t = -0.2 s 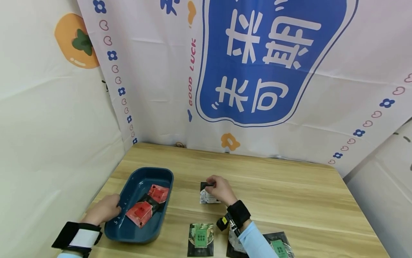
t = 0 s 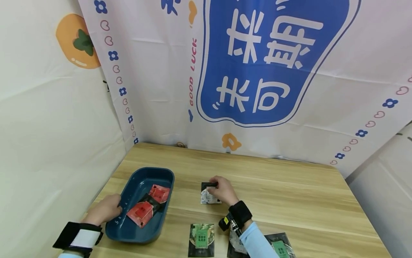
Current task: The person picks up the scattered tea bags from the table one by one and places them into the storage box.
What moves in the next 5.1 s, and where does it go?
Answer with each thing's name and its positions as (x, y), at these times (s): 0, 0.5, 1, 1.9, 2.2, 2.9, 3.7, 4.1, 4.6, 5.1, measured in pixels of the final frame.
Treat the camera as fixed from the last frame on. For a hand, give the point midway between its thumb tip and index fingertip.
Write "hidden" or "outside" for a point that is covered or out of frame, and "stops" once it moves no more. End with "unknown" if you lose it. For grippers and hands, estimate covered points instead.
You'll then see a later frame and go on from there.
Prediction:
black and white tea bag: (210, 193) (209, 192) (210, 192) (211, 187) (210, 186) (206, 188) (204, 190) (203, 189) stops
right hand: (204, 184) (204, 187) (205, 189) (207, 187) (206, 187) (202, 188) (200, 190) (199, 190) stops

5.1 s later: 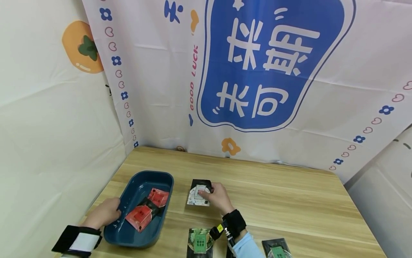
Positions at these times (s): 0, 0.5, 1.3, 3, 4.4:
black and white tea bag: (200, 193) (198, 192) (195, 190) (183, 191) (165, 199)
right hand: (195, 192) (194, 192) (190, 191) (184, 193) (164, 198)

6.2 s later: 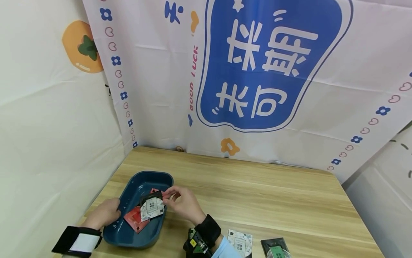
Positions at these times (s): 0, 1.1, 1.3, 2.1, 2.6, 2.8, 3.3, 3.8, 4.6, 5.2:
black and green tea bag: (192, 239) (192, 239) (192, 239) (196, 241) (197, 231) (197, 222) (196, 210) (193, 209) (187, 208) (182, 207)
right hand: (158, 198) (185, 222) (186, 230) (189, 234) (191, 224) (194, 213) (193, 206) (190, 205) (185, 204) (180, 202)

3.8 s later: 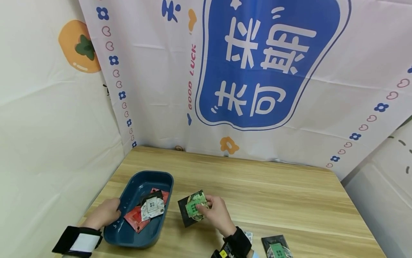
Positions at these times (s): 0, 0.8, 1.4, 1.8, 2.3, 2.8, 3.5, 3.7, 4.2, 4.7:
black and green tea bag: (193, 208) (186, 207) (182, 206) (180, 206) (178, 205) (177, 205) (172, 206) (171, 206) (169, 204) (167, 203)
right hand: (191, 204) (185, 203) (180, 202) (178, 201) (176, 201) (175, 201) (171, 203) (169, 202) (168, 201) (166, 201)

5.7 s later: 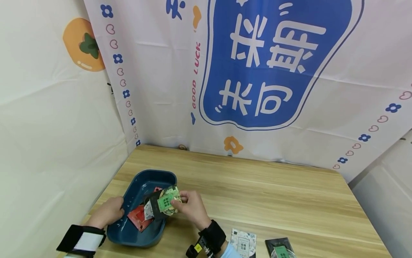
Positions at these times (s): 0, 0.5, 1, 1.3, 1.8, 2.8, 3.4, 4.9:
black and green tea bag: (165, 202) (162, 203) (160, 202) (160, 202) (157, 204) (146, 217) stops
right hand: (166, 200) (163, 201) (161, 200) (161, 200) (157, 200) (167, 195) (195, 206) (235, 239)

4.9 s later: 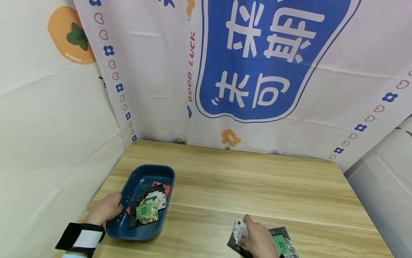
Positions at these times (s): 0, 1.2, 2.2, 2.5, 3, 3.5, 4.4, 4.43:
black and white tea bag: (240, 238) (226, 223) (220, 218) (219, 216) (214, 213) (212, 212) (206, 212) (206, 212)
right hand: (233, 232) (222, 218) (218, 214) (217, 212) (214, 209) (212, 208) (205, 207) (205, 207)

